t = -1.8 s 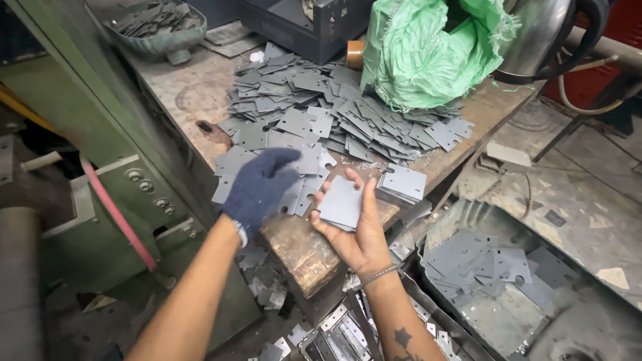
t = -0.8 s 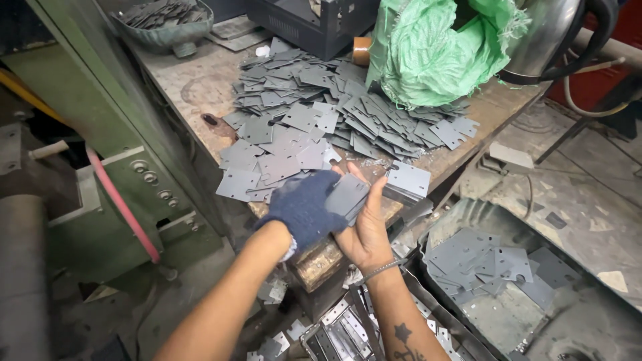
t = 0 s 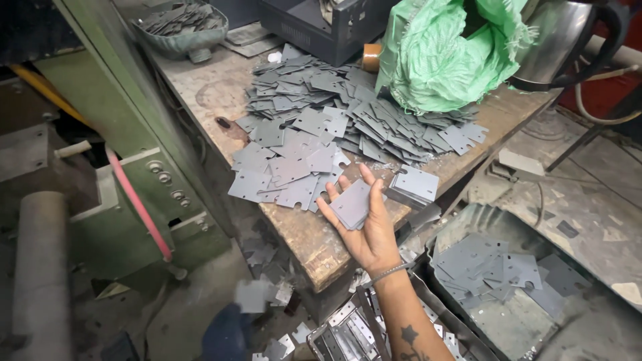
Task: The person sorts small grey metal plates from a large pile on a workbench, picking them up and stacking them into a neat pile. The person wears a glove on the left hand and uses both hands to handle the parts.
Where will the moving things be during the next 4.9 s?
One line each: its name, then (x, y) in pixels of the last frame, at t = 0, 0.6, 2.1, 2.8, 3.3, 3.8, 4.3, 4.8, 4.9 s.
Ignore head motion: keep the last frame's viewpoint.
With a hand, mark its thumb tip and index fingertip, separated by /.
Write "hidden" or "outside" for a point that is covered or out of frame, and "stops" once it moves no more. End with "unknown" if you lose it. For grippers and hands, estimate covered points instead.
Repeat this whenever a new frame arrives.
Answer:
stack of grey metal plates: (352, 204) (354, 204) (340, 211) (349, 209) (350, 202) (346, 215) (346, 205) stops
notched grey metal plate: (248, 186) (248, 186) (254, 173) (347, 205) hidden hidden hidden hidden hidden
left hand: (224, 318)/(225, 316) (307, 212)/(296, 196) (237, 175)/(238, 173) (332, 199)/(319, 224) (301, 176)/(289, 164) (341, 201)/(357, 196) (297, 166)/(287, 142) (265, 186)/(246, 177) (264, 186)/(253, 175)
right hand: (383, 182)/(361, 166) (388, 184)/(364, 169) (365, 184)/(342, 169) (367, 187)/(352, 171) (375, 184)/(352, 171) (380, 179)/(336, 174) (371, 183)/(347, 172) (357, 191)/(353, 171) (360, 190)/(353, 170)

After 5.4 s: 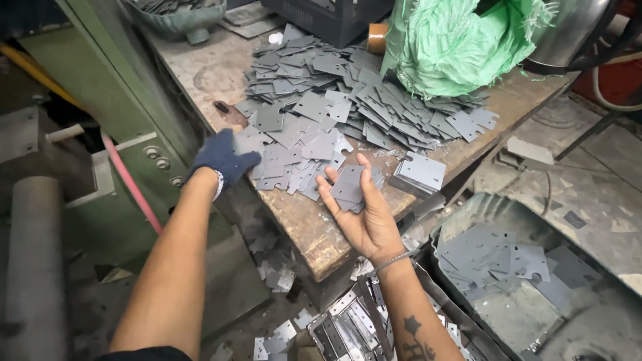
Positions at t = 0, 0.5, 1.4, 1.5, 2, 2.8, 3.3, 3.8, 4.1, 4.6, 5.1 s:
stack of grey metal plates: (352, 188) (352, 189) (356, 195) (359, 195) (350, 195) (352, 194) (349, 193) (354, 197) (352, 194) (355, 194) (330, 208)
notched grey metal plate: (248, 141) (237, 149) (359, 192) (361, 193) hidden hidden hidden hidden hidden hidden hidden
few grey metal plates: hidden hidden (252, 151) (252, 151) (249, 145) (292, 159) (323, 155) (339, 183) (328, 157) hidden hidden
left hand: (257, 158)/(230, 134) (237, 156)/(240, 157) (330, 224)/(355, 182) (326, 211)/(355, 173) (257, 147)/(229, 133) (271, 157)/(276, 155) (315, 172)/(305, 166) (326, 185)/(319, 179) (317, 176)/(310, 163) (324, 202)/(337, 179) (318, 227)/(325, 177)
right hand: (371, 173)/(357, 157) (370, 173)/(357, 157) (393, 174)/(355, 157) (397, 176)/(357, 156) (391, 177)/(352, 157) (390, 175)/(354, 158) (384, 175)/(354, 161) (395, 172)/(357, 155) (391, 175)/(356, 158) (375, 173)/(357, 156) (331, 229)/(309, 213)

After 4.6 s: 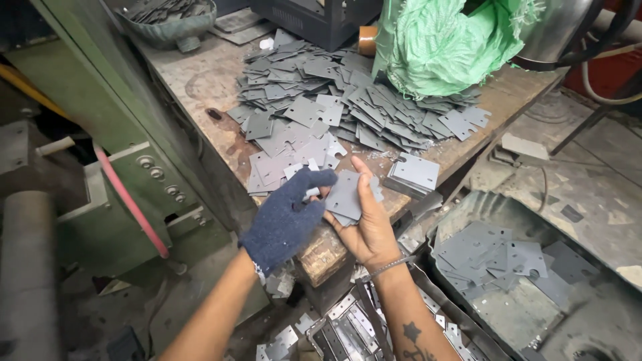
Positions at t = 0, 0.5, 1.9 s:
stack of grey metal plates: (351, 198) (326, 212) (321, 207)
left hand: (321, 207)/(332, 183) (314, 232)/(321, 182) (308, 202)/(301, 181)
right hand: (371, 177)/(353, 159) (328, 233)/(306, 218) (316, 225)/(334, 173)

